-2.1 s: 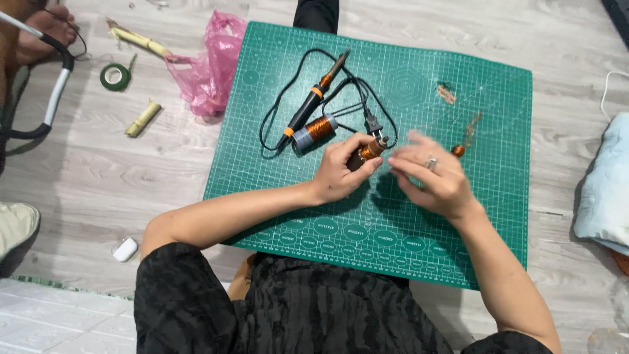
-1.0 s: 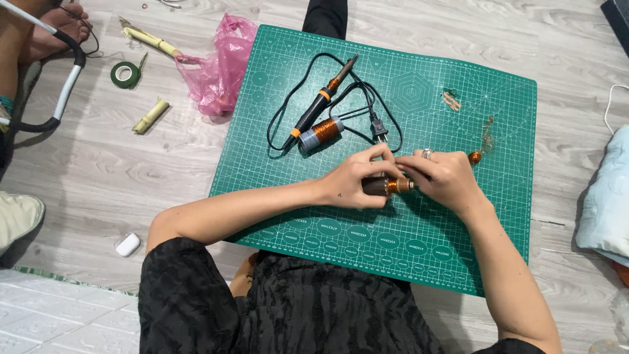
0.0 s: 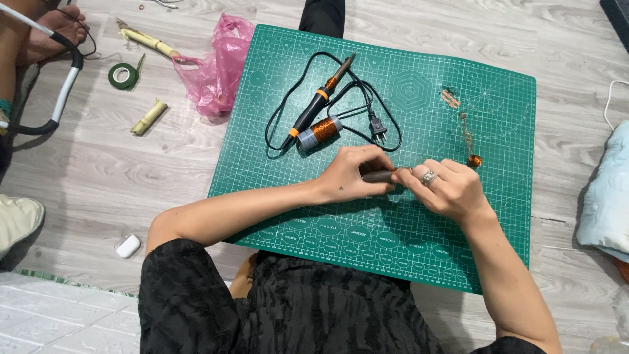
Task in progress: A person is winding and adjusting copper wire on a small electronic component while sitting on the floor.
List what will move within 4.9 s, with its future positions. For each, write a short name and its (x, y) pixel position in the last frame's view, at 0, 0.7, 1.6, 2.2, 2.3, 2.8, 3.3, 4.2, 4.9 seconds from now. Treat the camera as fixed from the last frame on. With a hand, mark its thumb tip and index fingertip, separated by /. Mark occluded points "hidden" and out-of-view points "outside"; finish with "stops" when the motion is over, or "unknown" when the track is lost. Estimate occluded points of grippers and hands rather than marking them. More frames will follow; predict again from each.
small motor armature with copper windings: (383, 176) (392, 185) (382, 155) (392, 181) (391, 189) (385, 181) (383, 160) (391, 184) (384, 183)
small tangled coil of copper wire: (475, 161) (478, 163) (480, 168) (487, 171) (471, 169) (412, 162) (421, 148) (435, 124) hidden
left hand: (393, 186)/(392, 170) (396, 195)/(399, 178) (390, 165)/(389, 147) (395, 190)/(400, 172) (394, 201)/(400, 171) (394, 192)/(399, 172) (390, 170)/(390, 151) (395, 194)/(400, 178) (391, 194)/(397, 173)
right hand: (405, 168)/(408, 171) (410, 163)/(400, 160) (410, 165)/(405, 169) (409, 157)/(409, 158) (407, 158)/(414, 160) (403, 167)/(411, 175) (407, 165)/(404, 169) (405, 162)/(412, 167) (398, 172)/(413, 174)

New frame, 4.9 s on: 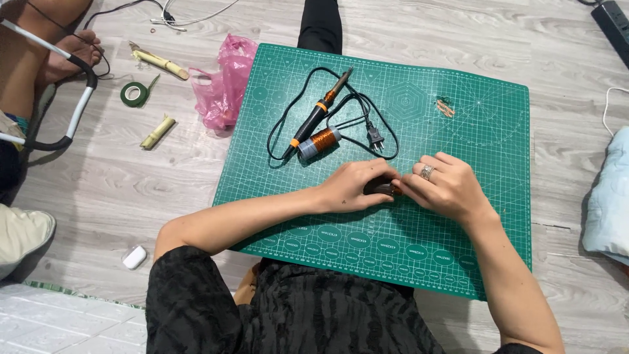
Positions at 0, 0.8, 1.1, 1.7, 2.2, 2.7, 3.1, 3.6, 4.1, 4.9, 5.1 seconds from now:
small motor armature with copper windings: (383, 188) (379, 162) (388, 161) (374, 157) (371, 159) (366, 156) stops
small tangled coil of copper wire: hidden hidden (425, 183) (413, 178) (415, 179) (417, 173) (421, 171) (421, 187) (420, 179) (419, 173) (423, 169)
left hand: (391, 199)/(396, 178) (390, 172)/(389, 154) (384, 159)/(397, 147) (385, 160)/(392, 156) (384, 165)/(388, 163) (387, 168)/(383, 161) (387, 172)/(382, 157) (388, 171)/(379, 153) (385, 161)/(377, 152) (387, 165)/(380, 153) (387, 159)/(381, 153)
right hand: (397, 177)/(411, 179) (402, 171)/(397, 173) (403, 168)/(398, 170) (392, 181)/(397, 177) (387, 189)/(392, 182) (397, 175)/(394, 165) (399, 169)/(398, 160) (406, 173)/(405, 161) (405, 172)/(405, 160) (403, 168)/(404, 150) (406, 163)/(404, 150)

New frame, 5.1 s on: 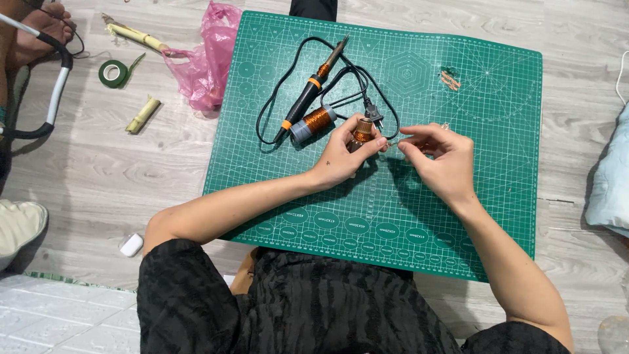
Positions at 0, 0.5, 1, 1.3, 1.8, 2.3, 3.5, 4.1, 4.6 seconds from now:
small tangled coil of copper wire: (423, 150) (408, 161) (403, 166) (403, 172) (405, 167) (424, 158) (418, 154) (433, 152) (432, 154)
left hand: (384, 141)/(377, 134) (376, 135)/(371, 134) (376, 140)/(368, 133) (377, 140)/(368, 133) (382, 143)/(368, 136) (384, 147)/(369, 137) (373, 132)/(360, 133) (384, 140)/(368, 134) (385, 156)/(374, 143)
right hand: (404, 144)/(402, 130) (405, 138)/(405, 130) (401, 140)/(406, 132) (399, 147)/(408, 135) (399, 153)/(413, 136) (424, 124)/(441, 122) (419, 145)/(420, 135) (426, 126)/(440, 119) (429, 129)/(442, 126)

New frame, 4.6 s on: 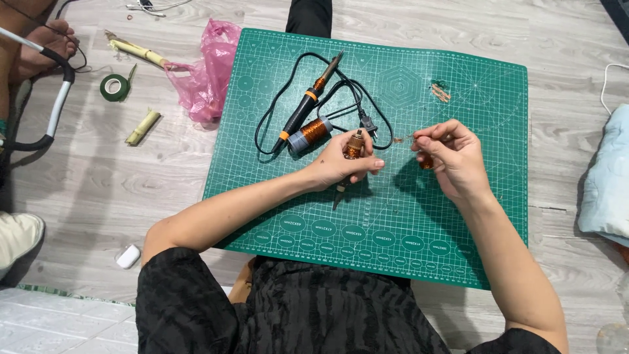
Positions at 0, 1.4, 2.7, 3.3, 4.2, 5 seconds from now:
small tangled coil of copper wire: (426, 162) (434, 170) (429, 150) (416, 197) (433, 179) (453, 164)
left hand: (380, 164)/(370, 152) (371, 149)/(364, 145) (375, 156)/(376, 157) (371, 149)/(373, 147) (367, 141)/(370, 140) (368, 138)/(369, 140)
right hand: (422, 138)/(435, 136) (417, 152)/(420, 134) (432, 128)/(442, 124) (420, 180)/(437, 175) (423, 157)/(426, 136) (477, 138)/(500, 138)

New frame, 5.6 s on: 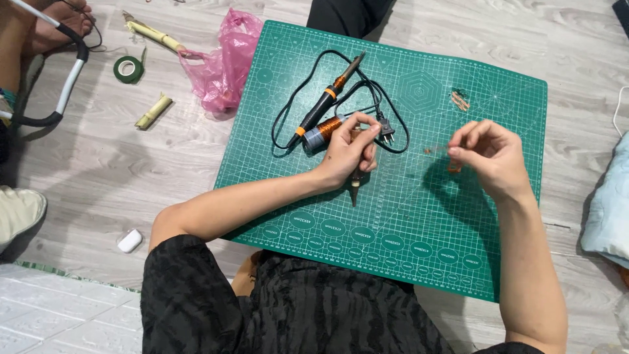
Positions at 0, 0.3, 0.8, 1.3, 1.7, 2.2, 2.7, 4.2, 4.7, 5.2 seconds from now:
small motor armature with copper windings: (356, 155) (358, 157) (359, 158) (361, 159) (360, 162) (365, 161) (367, 165) (367, 166) stops
small tangled coil of copper wire: (454, 166) (461, 158) (453, 154) (442, 157) (437, 159) (431, 162) (415, 184) (415, 176) (410, 174) (409, 171)
left hand: (378, 129)/(380, 128) (378, 130)/(382, 128) (381, 132)/(385, 130) (383, 138)/(387, 137) (379, 132)/(382, 136) (387, 141)/(393, 138) (395, 160)/(393, 163) (393, 159)/(384, 165) (397, 166)/(382, 168) (397, 167)/(381, 179)
right hand: (453, 154)/(471, 150) (455, 134)/(469, 134) (448, 135)/(468, 134) (465, 127)/(480, 126) (461, 135)/(478, 128) (450, 137)/(467, 135) (429, 172)/(447, 161) (437, 147)/(455, 144) (424, 160)/(437, 150) (422, 156)/(436, 154)

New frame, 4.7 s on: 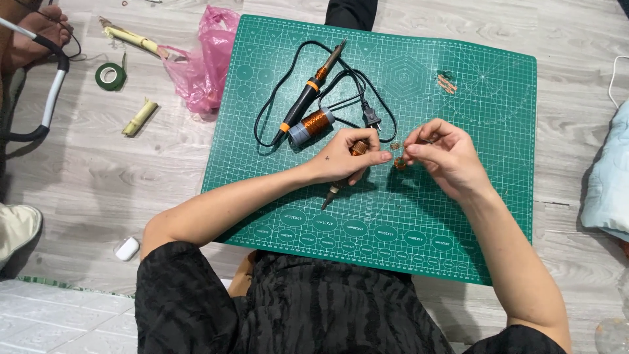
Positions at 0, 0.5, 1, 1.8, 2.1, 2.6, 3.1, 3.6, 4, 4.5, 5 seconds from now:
small motor armature with copper windings: (354, 158) (354, 162) (354, 162) (348, 155) (344, 151) (346, 150) (335, 147) (351, 197) (348, 171) (347, 154) (351, 157)
small tangled coil of copper wire: (400, 163) (399, 160) (390, 170) (402, 186) (408, 198) (410, 212) (421, 191) (425, 155) (427, 140) (419, 156) (397, 155)
left hand: (385, 156)/(370, 159) (384, 157)/(370, 170) (386, 157)/(369, 169) (378, 141)/(363, 158) (375, 138)/(358, 158) (376, 141)/(360, 157) (366, 131)/(346, 158) (391, 199)/(361, 210) (384, 172)/(357, 181) (382, 147)/(375, 161) (390, 159)/(390, 142)
right hand: (413, 147)/(425, 137) (410, 144)/(425, 140) (409, 148)/(422, 138) (416, 175)/(424, 161) (422, 198)/(432, 184) (422, 220)/(438, 206) (418, 184)/(418, 173) (421, 129)/(435, 134) (429, 123)/(443, 129) (420, 129)/(424, 146) (399, 158)/(402, 168)

